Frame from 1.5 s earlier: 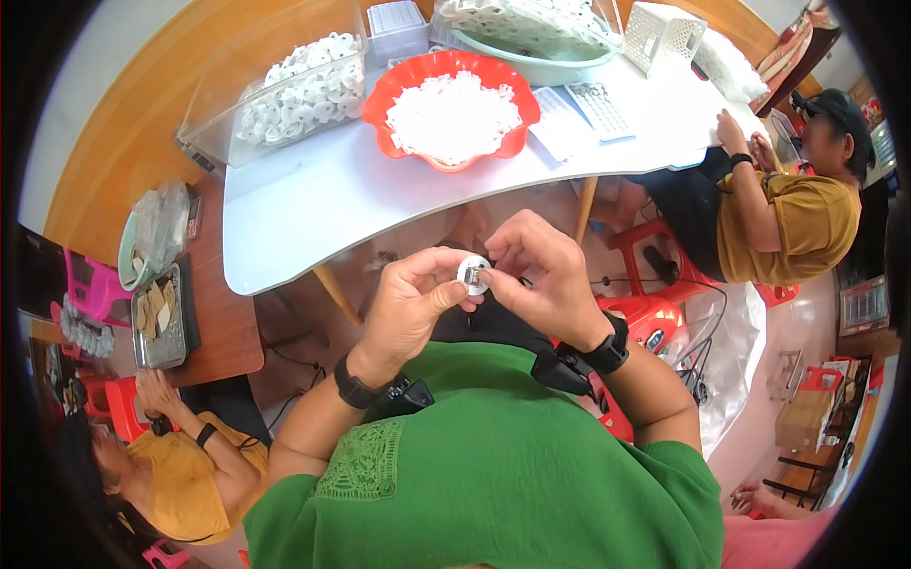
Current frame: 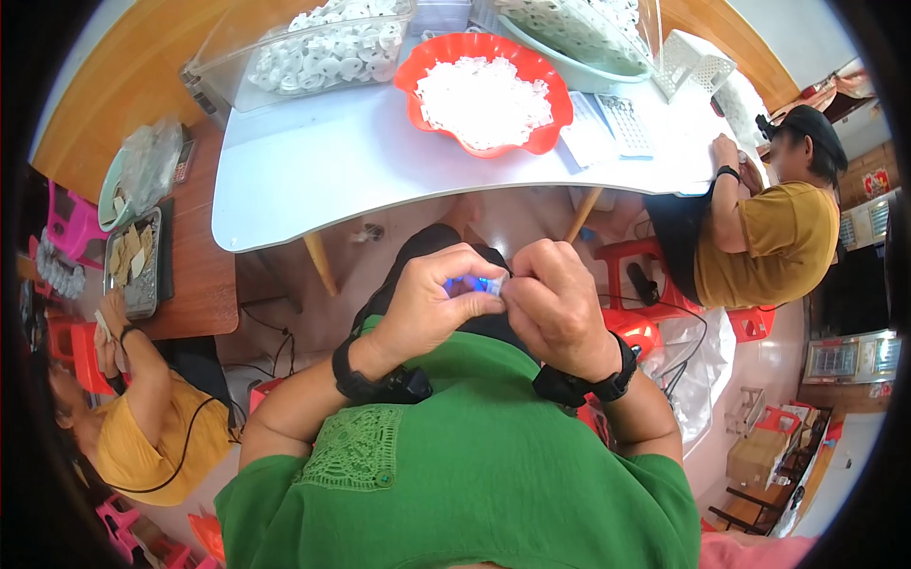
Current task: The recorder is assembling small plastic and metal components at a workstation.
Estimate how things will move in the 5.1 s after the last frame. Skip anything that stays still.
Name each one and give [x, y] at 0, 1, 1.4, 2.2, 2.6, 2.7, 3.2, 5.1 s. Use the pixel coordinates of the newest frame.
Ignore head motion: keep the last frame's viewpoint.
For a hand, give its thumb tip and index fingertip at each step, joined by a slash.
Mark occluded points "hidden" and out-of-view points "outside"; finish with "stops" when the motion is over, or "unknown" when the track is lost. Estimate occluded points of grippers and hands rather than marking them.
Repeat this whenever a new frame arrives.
round white plastic housing: [481, 286] [430, 191] [429, 189] [482, 269] [489, 283] [490, 284] [494, 281] [483, 271]
left hand: [498, 304]/[505, 279] [413, 189]/[436, 180] [411, 189]/[435, 180] [462, 281]/[491, 245] [468, 291]/[493, 265] [470, 292]/[494, 267] [473, 287]/[496, 264] [461, 277]/[485, 259]
right hand: [518, 296]/[525, 292] [542, 109]/[540, 110] [536, 98]/[542, 98] [527, 272]/[520, 266] [519, 280]/[513, 271] [520, 284]/[511, 271] [527, 282]/[527, 271] [534, 262]/[528, 256]

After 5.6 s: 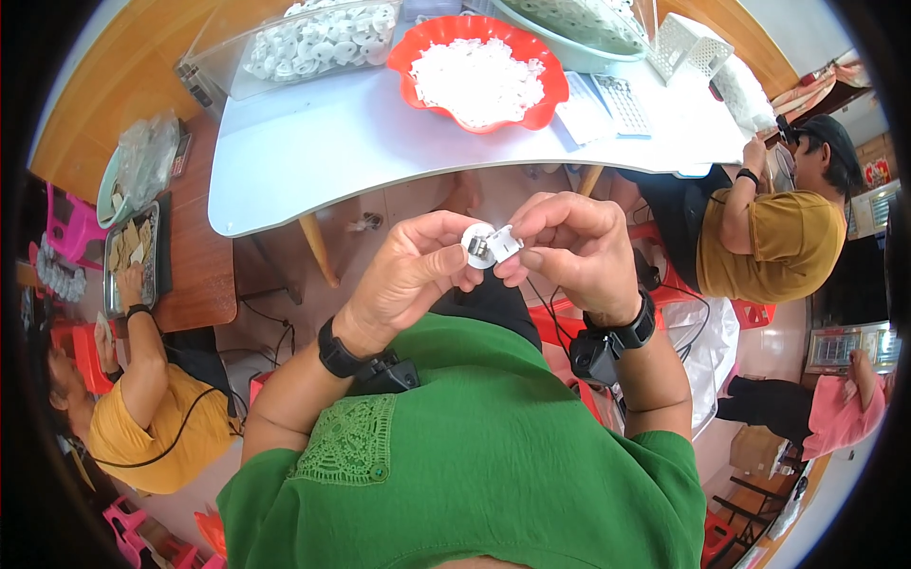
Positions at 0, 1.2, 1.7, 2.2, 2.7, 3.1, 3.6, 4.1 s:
small white plastic cover: [503, 243] [485, 246] [486, 247] [484, 254] [487, 249] [479, 236] [468, 234] [475, 239]
left hand: [458, 253]/[483, 232] [464, 255]/[484, 222] [466, 259]/[483, 223] [468, 266]/[486, 230] [474, 251]/[492, 217] [468, 243]/[484, 215] stops
right hand: [520, 252]/[519, 231] [507, 248]/[506, 241] [507, 244]/[505, 240] [497, 251]/[502, 248] [498, 245]/[507, 231] [494, 245]/[498, 234] [475, 241]/[483, 235] [483, 245]/[491, 239]

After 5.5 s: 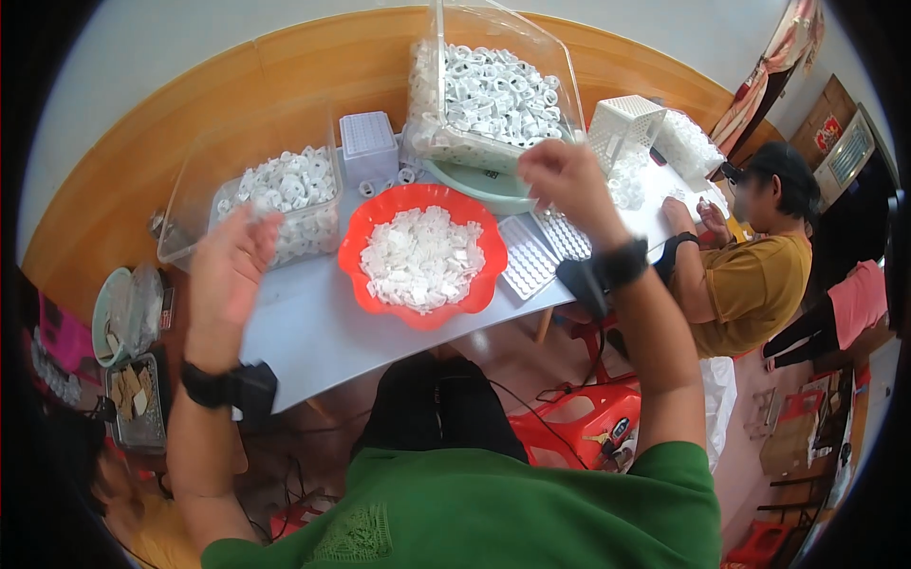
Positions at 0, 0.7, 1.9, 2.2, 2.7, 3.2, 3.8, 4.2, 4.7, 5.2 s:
round white plastic housing: hidden [547, 123] [400, 357] [395, 341] [393, 341] [389, 348] [383, 344] [381, 345] [398, 354] [429, 399]
left hand: [248, 212]/[263, 203] [343, 313]/[363, 302] [381, 354]/[405, 339] [375, 342]/[395, 325] [376, 346]/[392, 324] [372, 346]/[392, 336] [366, 338]/[387, 334] [363, 339]/[383, 335] [380, 352]/[399, 344] [417, 399]/[433, 386]
right hand: [524, 173]/[523, 175] [548, 125]/[553, 128] [482, 288]/[481, 286] [472, 254]/[471, 251] [465, 256]/[468, 251] [580, 236]/[579, 237] [588, 220]/[581, 214] [578, 222]/[574, 221] [586, 236]/[588, 236] [445, 401]/[449, 394]

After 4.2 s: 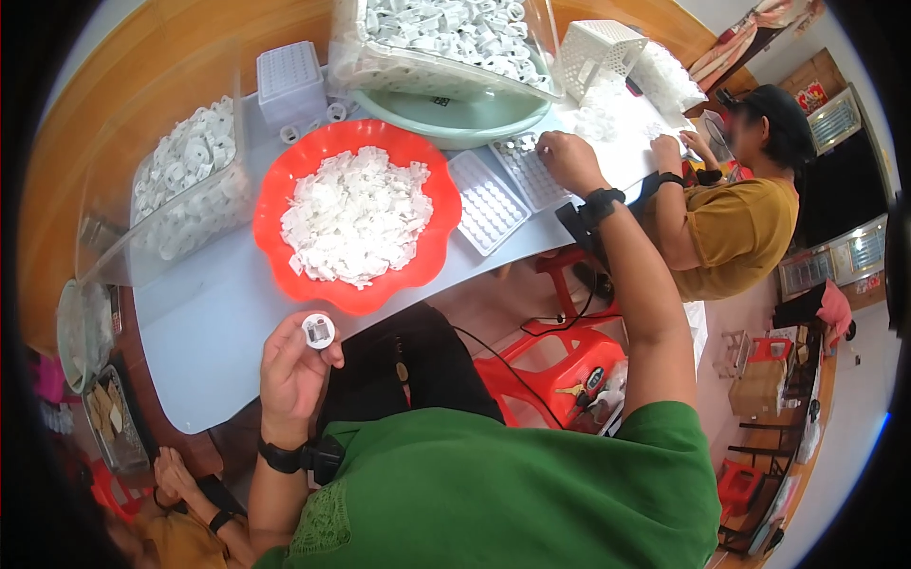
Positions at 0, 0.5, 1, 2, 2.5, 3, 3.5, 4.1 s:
round white plastic housing: [319, 330] [339, 341] [379, 398] [408, 409] [388, 366] [392, 351] [394, 369] [416, 411]
silver button battery: hidden hidden [390, 399] [408, 410] [388, 368] [392, 354] [395, 370] hidden
left hand: [297, 328]/[320, 317] [317, 343]/[339, 327] [366, 402]/[383, 381] [397, 413]/[410, 388] [368, 368]/[385, 343] [379, 352]/[393, 333] [374, 368]/[396, 348] [403, 413]/[419, 393]
right hand: [545, 154]/[541, 152] [558, 175]/[561, 175] [399, 398]/[401, 395] [457, 363]/[465, 357] [555, 151]/[545, 148] [555, 148]/[554, 145] [497, 314]/[499, 307] [435, 410]/[440, 412]

